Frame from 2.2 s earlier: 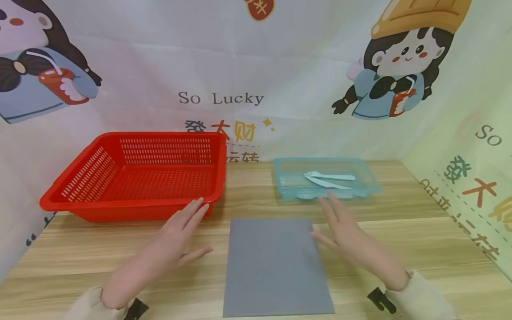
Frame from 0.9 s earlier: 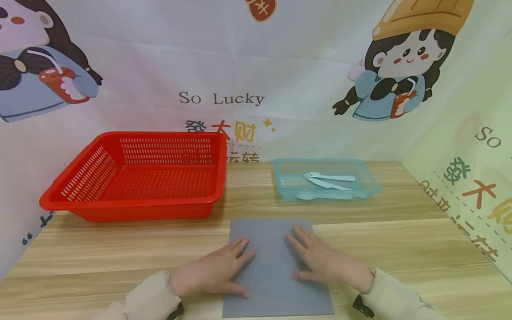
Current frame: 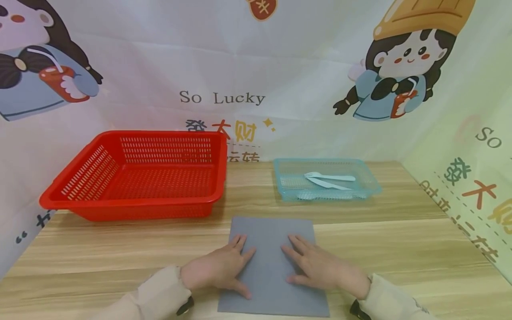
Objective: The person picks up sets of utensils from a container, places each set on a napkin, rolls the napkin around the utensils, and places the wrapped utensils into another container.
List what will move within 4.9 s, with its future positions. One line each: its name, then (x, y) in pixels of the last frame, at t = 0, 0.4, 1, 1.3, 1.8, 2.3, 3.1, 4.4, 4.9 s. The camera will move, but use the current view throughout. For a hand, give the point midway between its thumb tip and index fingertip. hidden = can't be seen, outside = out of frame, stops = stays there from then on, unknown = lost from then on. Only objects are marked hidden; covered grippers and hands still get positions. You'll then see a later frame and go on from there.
left hand: (248, 264) (246, 261) (245, 256) (244, 254) (244, 249) (255, 266) (249, 258) stops

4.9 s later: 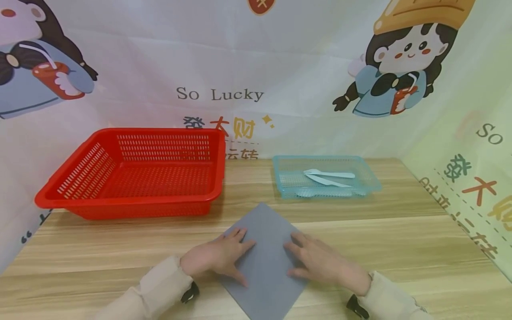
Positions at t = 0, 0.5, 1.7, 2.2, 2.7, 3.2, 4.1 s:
pale blue plastic spoon: (323, 192) (323, 192) (323, 192) (323, 192) (323, 192) (322, 190) (314, 182)
left hand: (246, 254) (263, 216) (298, 168) (300, 181) (296, 184) (297, 183) (293, 179)
right hand: (278, 250) (284, 229) (306, 173) (308, 181) stops

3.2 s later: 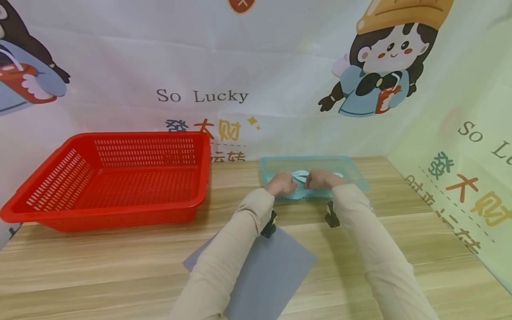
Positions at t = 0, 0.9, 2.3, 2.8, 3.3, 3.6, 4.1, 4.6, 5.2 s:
pale blue plastic spoon: (310, 192) (301, 185) (266, 185) (248, 213) (238, 216) (240, 221) (239, 230) (238, 236) (237, 239)
left hand: (286, 184) (282, 180) (271, 182) (250, 208) (239, 210) (239, 216) (239, 223) (237, 228) (235, 231)
right hand: (298, 185) (295, 185) (258, 172) (246, 196) (242, 220) (241, 226) (239, 230) (238, 233) (237, 236)

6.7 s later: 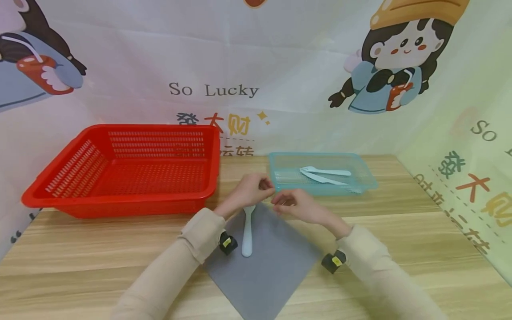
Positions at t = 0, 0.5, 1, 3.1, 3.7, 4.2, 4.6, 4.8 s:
pale blue plastic knife: (323, 180) (323, 180) (323, 180) (303, 162) (301, 150) (293, 156) (279, 168) (275, 176)
left hand: (266, 188) (289, 171) (298, 168) (298, 174) (297, 155) (290, 163) (275, 174) (270, 179)
right hand: (267, 203) (291, 180) (310, 170) (291, 166) (289, 146) (285, 151) (273, 167) (269, 174)

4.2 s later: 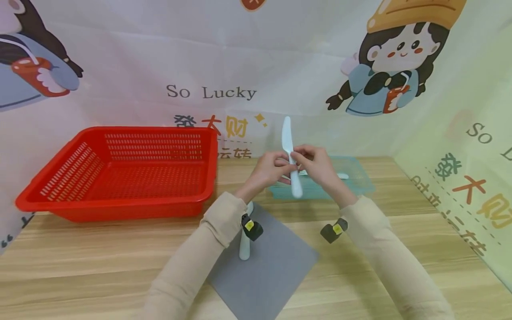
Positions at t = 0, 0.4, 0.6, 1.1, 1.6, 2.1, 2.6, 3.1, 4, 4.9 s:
pale blue plastic knife: (291, 159) (277, 171) (273, 179) (263, 198) (259, 207) (257, 217) (260, 225) (259, 228) (254, 229) (255, 230)
left hand: (287, 165) (273, 176) (268, 182) (259, 198) (255, 206) (253, 215) (248, 223) (243, 228) (244, 227) (247, 226)
right hand: (283, 153) (271, 170) (267, 177) (260, 197) (257, 206) (254, 213) (256, 219) (255, 220) (251, 220) (250, 220)

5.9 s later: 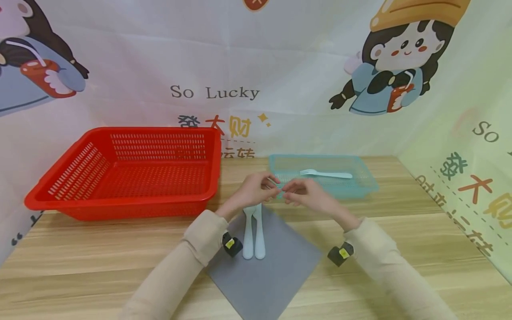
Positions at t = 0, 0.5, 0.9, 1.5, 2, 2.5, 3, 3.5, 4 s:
pale blue plastic fork: (326, 174) (326, 174) (326, 174) (326, 174) (326, 174) (323, 170) (319, 173) (317, 174) (315, 166)
left hand: (273, 186) (288, 165) (294, 159) (298, 163) (299, 172) (299, 178) (298, 185) (297, 185) (296, 179)
right hand: (276, 191) (288, 176) (299, 164) (308, 163) (310, 171) (309, 176) (310, 178) (307, 179) (299, 172)

